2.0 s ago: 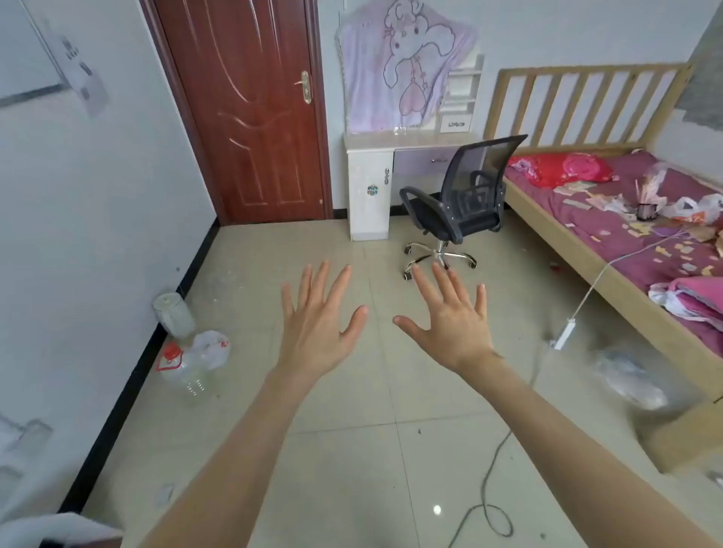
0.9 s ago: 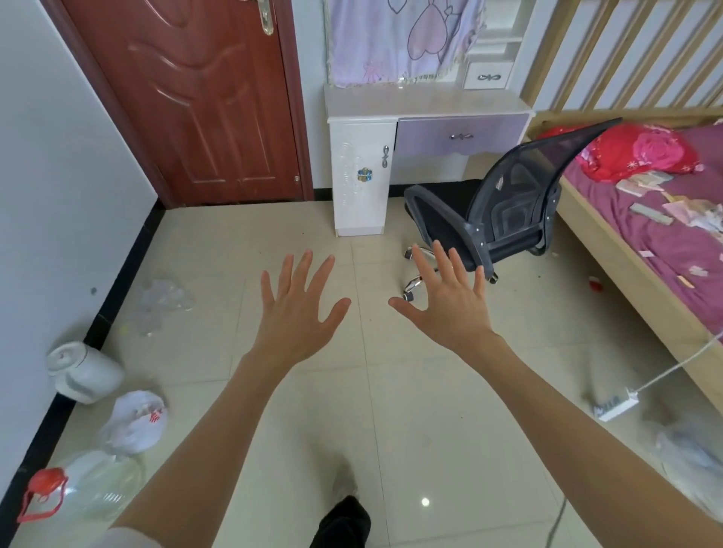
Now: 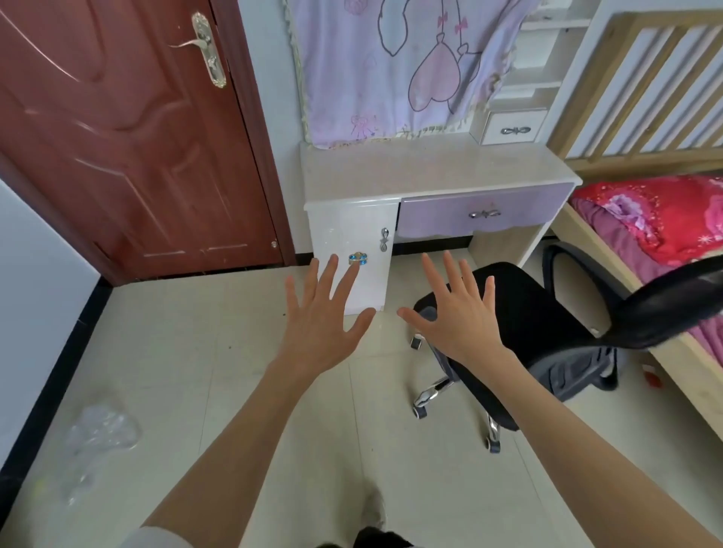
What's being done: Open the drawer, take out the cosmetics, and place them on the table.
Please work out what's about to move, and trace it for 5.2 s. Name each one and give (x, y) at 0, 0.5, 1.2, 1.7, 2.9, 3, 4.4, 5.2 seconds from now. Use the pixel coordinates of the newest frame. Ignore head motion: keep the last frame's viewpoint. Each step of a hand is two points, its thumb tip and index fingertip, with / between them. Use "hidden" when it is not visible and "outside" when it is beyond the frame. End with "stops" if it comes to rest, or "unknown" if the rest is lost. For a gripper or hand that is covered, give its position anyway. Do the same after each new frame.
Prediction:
wide drawer with lilac front: (482, 212) (482, 212) (482, 212) (501, 200) (489, 226) (489, 228) (490, 240) (490, 240)
small square compact: hidden hidden hidden hidden (437, 198) (437, 198) hidden (432, 218)
left hand: (372, 310)/(352, 258) (374, 194)/(365, 171) (424, 168)/(428, 163) (443, 188)/(447, 185) (444, 184)/(450, 178) (444, 186)/(449, 178) (421, 234)/(435, 222) (430, 216)/(432, 213)
right hand: (400, 304)/(427, 248) (399, 202)/(419, 169) (443, 184)/(460, 178) (485, 208)/(479, 207) (503, 211)/(491, 226) (503, 212)/(491, 227) (457, 214)/(456, 220) (459, 212)/(459, 222)

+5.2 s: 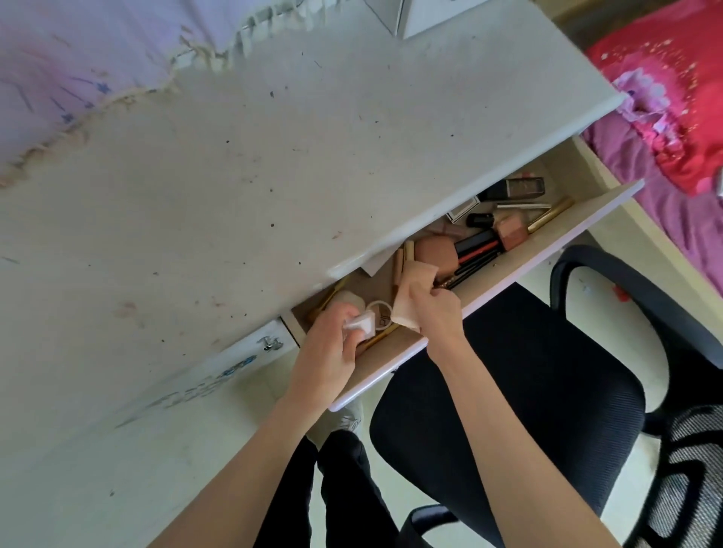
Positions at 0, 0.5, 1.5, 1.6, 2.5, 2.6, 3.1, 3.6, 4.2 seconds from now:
small square compact: (360, 324) (180, 252) (39, 165) stops
peach cosmetic tube: (413, 294) (282, 204) (194, 100) stops
cream oval bottle with clear cap: (337, 321) (337, 321) (337, 321) (337, 321) (348, 318) (349, 317) (355, 315) (302, 301) (6, 293)
small round white concealer jar: (380, 314) (380, 314) (380, 314) (380, 314) (380, 314) (378, 314) (380, 316) (366, 269) (105, 248)
left hand: (355, 329)/(356, 316) (167, 242)/(150, 229) (50, 191)/(12, 162) (73, 213)/(37, 181) (352, 329)/(357, 285) (355, 326)/(355, 284) (355, 321)/(348, 288) (310, 291)/(280, 262) outside
right hand: (412, 283)/(413, 293) (283, 196)/(297, 189) (190, 138)/(215, 90) (206, 162)/(232, 116) (393, 304)/(391, 295) (387, 311)/(384, 301) (384, 312)/(382, 298) (365, 258)/(361, 242) (107, 235)/(111, 224)

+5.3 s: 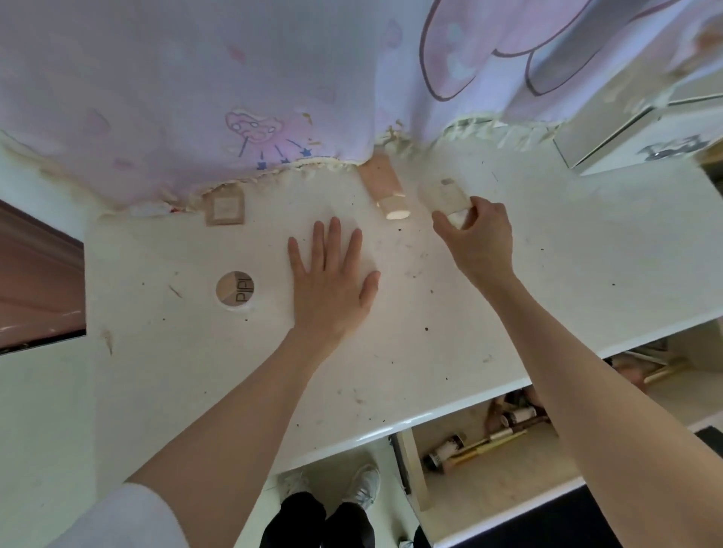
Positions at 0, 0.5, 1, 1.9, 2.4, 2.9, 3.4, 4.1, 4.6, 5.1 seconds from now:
cream oval bottle with clear cap: (448, 200) (423, 178) stops
pink rounded compact case: (551, 389) (551, 389) (551, 389) (543, 379) (569, 397) (543, 363) (426, 289) (420, 241) (425, 238) (416, 235)
yellow makeup brush: (450, 402) (450, 402) (450, 402) (461, 391) (479, 426) (444, 387) (330, 310) (399, 274) (532, 208) (525, 182)
left hand: (371, 269)/(351, 232) (370, 271)/(347, 236) (403, 359)/(390, 318) (440, 430)/(444, 392) (464, 443)/(463, 415) (427, 397)/(428, 376) (314, 337)/(320, 312) (382, 293)/(387, 280) (441, 290)/(433, 242) (420, 273)/(442, 248)
right hand: (437, 213)/(460, 215) (428, 207)/(451, 196) (491, 391)/(494, 352) (526, 400)/(549, 363) (544, 411)/(579, 375) (513, 371)/(554, 322) (404, 307)/(437, 266) (434, 267)/(427, 269) (540, 228)/(531, 215) (519, 205)/(527, 181)

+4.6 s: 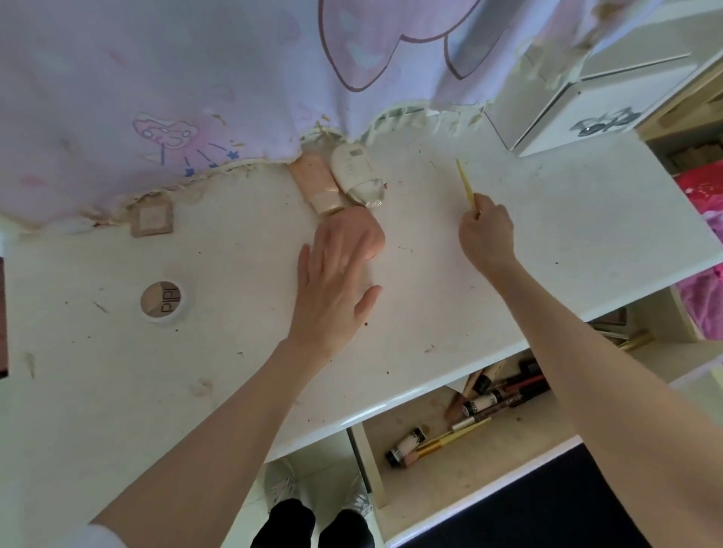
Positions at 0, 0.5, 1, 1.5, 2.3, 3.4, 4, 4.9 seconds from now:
pink rounded compact case: (352, 232) (347, 230) (274, 268) (226, 261) (230, 265) stops
yellow makeup brush: (469, 192) (461, 167) (485, 179) stops
grey rectangular palette with label: hidden hidden hidden hidden (450, 370) (495, 398) (537, 412) (542, 413)
bunch of thin brushes with a small stick tube: (432, 444) (432, 444) (432, 444) (432, 444) (432, 444) (432, 444) (445, 438) (463, 460)
left hand: (376, 283)/(365, 235) (356, 267)/(378, 240) (299, 301)/(305, 275) (269, 304)/(262, 268) (368, 439)/(382, 386) (398, 477)/(421, 447) (432, 445)/(420, 427) (443, 489)/(435, 488)
right hand: (476, 212)/(469, 200) (457, 191)/(464, 166) (411, 236)/(427, 208) (378, 298)/(401, 260) (443, 399)/(455, 359) (499, 402)/(496, 400) (547, 425)/(540, 408) (550, 425)/(543, 411)

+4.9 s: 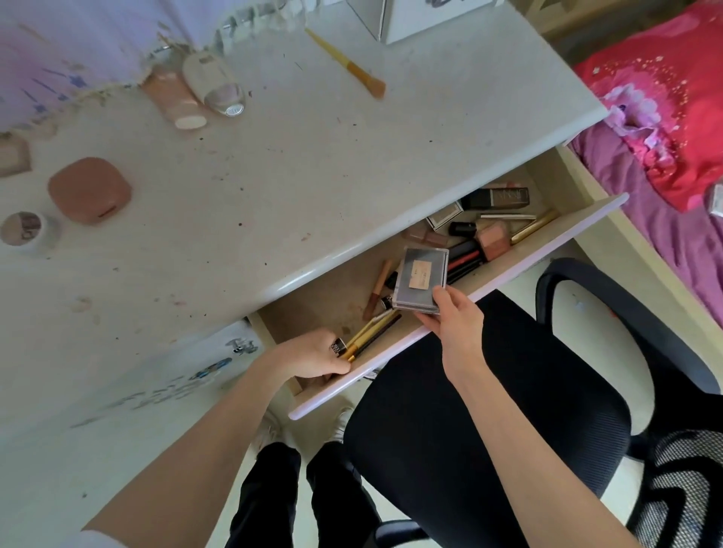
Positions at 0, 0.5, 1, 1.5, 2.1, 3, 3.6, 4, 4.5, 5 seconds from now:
grey rectangular palette with label: (421, 278) (444, 211) (441, 132) (448, 126) (463, 132) (465, 131) (461, 128) (320, 199) (183, 250) (160, 245)
bunch of thin brushes with a small stick tube: (361, 339) (337, 235) (324, 78) (347, 42) (428, 63) (421, 56) (413, 65) stops
left hand: (347, 367)/(338, 367) (345, 254)/(352, 256) (335, 88)/(332, 106) (352, 61)/(343, 71) (425, 80)/(406, 56) (400, 86)/(409, 75) (385, 114)/(397, 80) (246, 235)/(250, 219) (89, 321)/(89, 295) (91, 322)/(90, 297)
right hand: (434, 290)/(427, 279) (456, 228)/(450, 213) (452, 136)/(441, 127) (458, 128)/(445, 132) (474, 132)/(458, 142) (473, 131)/(459, 133) (474, 131)/(470, 120) (336, 188)/(334, 180) (171, 214)/(157, 219) (132, 256)/(135, 226)

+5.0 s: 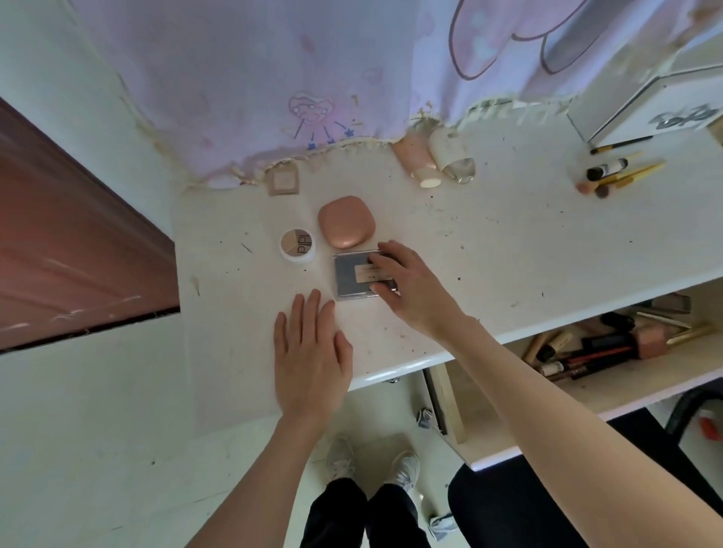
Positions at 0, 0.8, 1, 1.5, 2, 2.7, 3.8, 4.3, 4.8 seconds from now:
grey rectangular palette with label: (367, 275) (347, 270) stops
pair of beige concealer sticks: (546, 346) (546, 346) (556, 346) (541, 349) (572, 361) (575, 233) (625, 150) (636, 149) (664, 158)
bunch of red, black and brown makeup pencils: (593, 360) (593, 360) (585, 364) (587, 369) (597, 365) (674, 288) (632, 192) stops
left hand: (331, 334)/(323, 310) (546, 390)/(549, 366) (551, 356)/(545, 333) (531, 355)/(529, 344) (573, 366)/(563, 347) (582, 228)/(564, 216) (596, 150)/(605, 145) (602, 152)/(604, 142) (641, 291)/(650, 278)
right hand: (376, 287)/(376, 260) (600, 375)/(589, 357) (598, 358)/(584, 342) (583, 358)/(571, 355) (599, 367)/(583, 358) (675, 259)/(676, 266) (658, 200)/(648, 189) (656, 208)/(659, 194) (688, 294)/(674, 277)

